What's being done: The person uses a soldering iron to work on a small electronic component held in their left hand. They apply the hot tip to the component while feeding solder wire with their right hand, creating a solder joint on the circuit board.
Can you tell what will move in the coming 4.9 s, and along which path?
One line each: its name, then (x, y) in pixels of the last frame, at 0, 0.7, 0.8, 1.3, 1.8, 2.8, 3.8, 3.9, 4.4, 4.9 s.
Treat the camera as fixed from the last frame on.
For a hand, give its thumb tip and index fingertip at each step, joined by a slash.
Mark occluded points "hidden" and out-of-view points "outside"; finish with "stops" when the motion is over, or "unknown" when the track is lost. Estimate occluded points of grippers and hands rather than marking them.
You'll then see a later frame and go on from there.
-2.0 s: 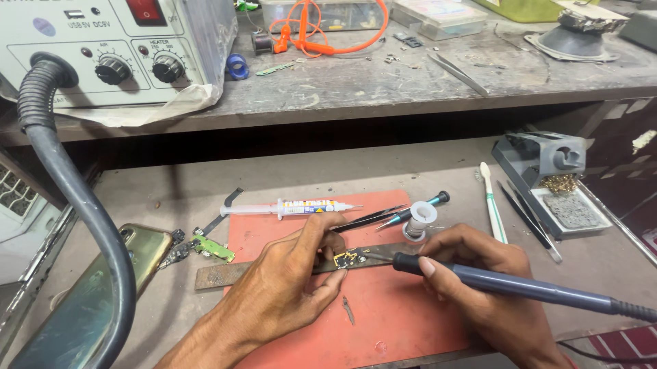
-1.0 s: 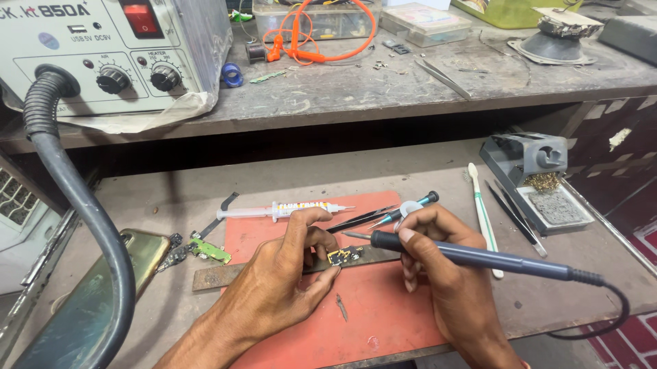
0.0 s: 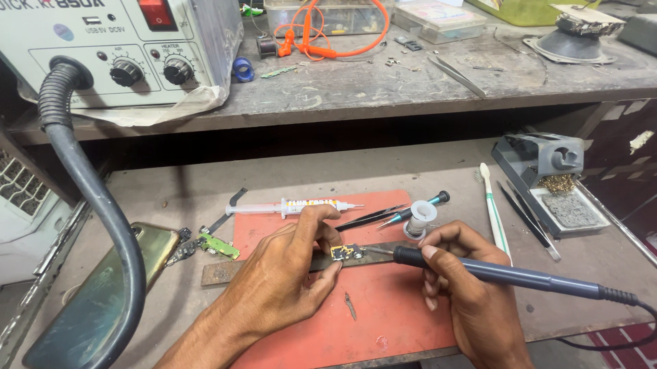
blue-grey soldering iron: (489, 273) outside outside outside outside outside outside outside outside outside
small black circuit board: (347, 252) outside outside outside outside outside outside outside outside outside
left hand: (330, 264)/(336, 208) outside outside outside outside outside outside outside outside outside
right hand: (429, 250)/(423, 250) outside outside outside outside outside outside outside outside outside

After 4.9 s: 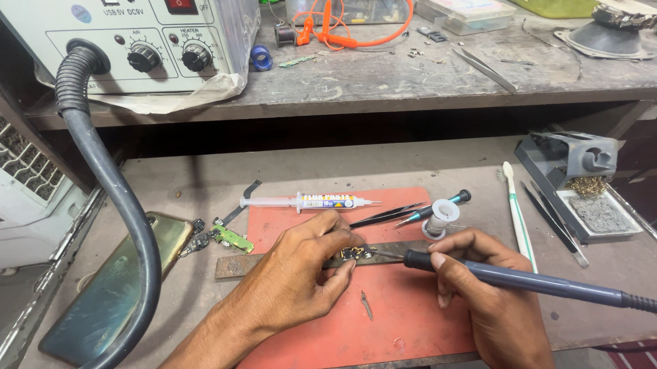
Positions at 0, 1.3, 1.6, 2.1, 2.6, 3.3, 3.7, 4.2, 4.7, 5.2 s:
blue-grey soldering iron: (502, 277) (422, 236) (413, 238) (408, 241) (409, 243) (404, 248) stops
small black circuit board: (355, 252) (313, 219) (309, 222) (308, 224) (306, 227) (313, 230) (326, 233) stops
left hand: (346, 266)/(360, 247) (304, 228)/(317, 216) (299, 231)/(312, 219) (300, 233)/(312, 220) (298, 233)/(307, 218) (306, 237)/(302, 215) (320, 240)/(320, 224) (321, 235)/(323, 230) stops
right hand: (435, 259)/(430, 257) (377, 225)/(374, 226) (368, 228)/(367, 229) (367, 231)/(365, 232) (370, 232)/(366, 233) (371, 237)/(367, 237) (376, 239)/(373, 239) stops

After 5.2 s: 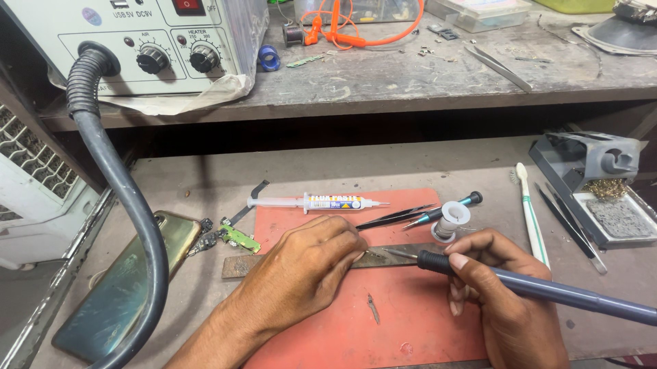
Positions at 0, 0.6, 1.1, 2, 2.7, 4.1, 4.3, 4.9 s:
blue-grey soldering iron: (520, 284) (518, 285) (509, 279) (498, 290) (496, 297) (499, 293) (502, 294) (510, 296)
small black circuit board: (364, 251) (360, 248) (351, 247) (343, 259) (339, 265) (338, 262) stops
left hand: (353, 260)/(357, 251) (353, 251)/(353, 243) (348, 258)/(344, 245) (341, 271)/(335, 257) (337, 277)/(333, 264) (337, 274)/(333, 260) stops
right hand: (458, 260)/(449, 258) (451, 260)/(443, 258) (440, 249)/(436, 252) (431, 264)/(428, 267) (428, 270)/(424, 273) (429, 266)/(424, 268) (432, 266)/(427, 268) (432, 270)/(434, 262)

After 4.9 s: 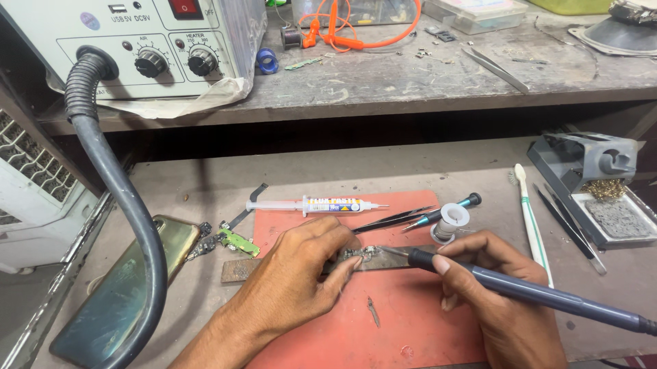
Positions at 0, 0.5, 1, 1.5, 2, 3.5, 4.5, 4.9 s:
blue-grey soldering iron: (510, 287) (509, 301) (507, 303) (508, 296) (505, 290) (506, 290) stops
right hand: (439, 264)/(440, 257) (435, 278)/(441, 264) (432, 281)/(435, 264) (431, 276)/(440, 265) (430, 273)/(438, 266) (428, 264)/(439, 267) (431, 258)/(438, 267) (433, 264)/(442, 263)

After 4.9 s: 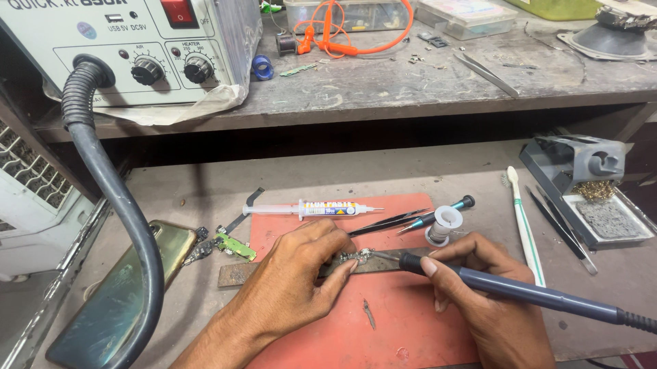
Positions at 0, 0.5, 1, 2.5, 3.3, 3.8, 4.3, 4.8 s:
blue-grey soldering iron: (496, 286) (497, 285) (498, 282) (508, 287) (540, 282) stops
small black circuit board: (352, 256) (353, 257) (353, 253) (357, 255) (365, 246) (366, 243) (374, 244) (379, 242)
left hand: (351, 268)/(347, 257) (352, 267)/(350, 255) (352, 267)/(349, 254) (353, 251)/(359, 237) (366, 249)/(371, 230) (369, 244)/(362, 229) (369, 242)/(379, 221) (368, 244)/(379, 218)
right hand: (426, 266)/(435, 265) (424, 263)/(435, 265) (424, 260)/(435, 262) (430, 274)/(435, 258) (457, 260)/(457, 248) (454, 270)/(456, 255) (460, 276)/(465, 264) (449, 275)/(454, 255)

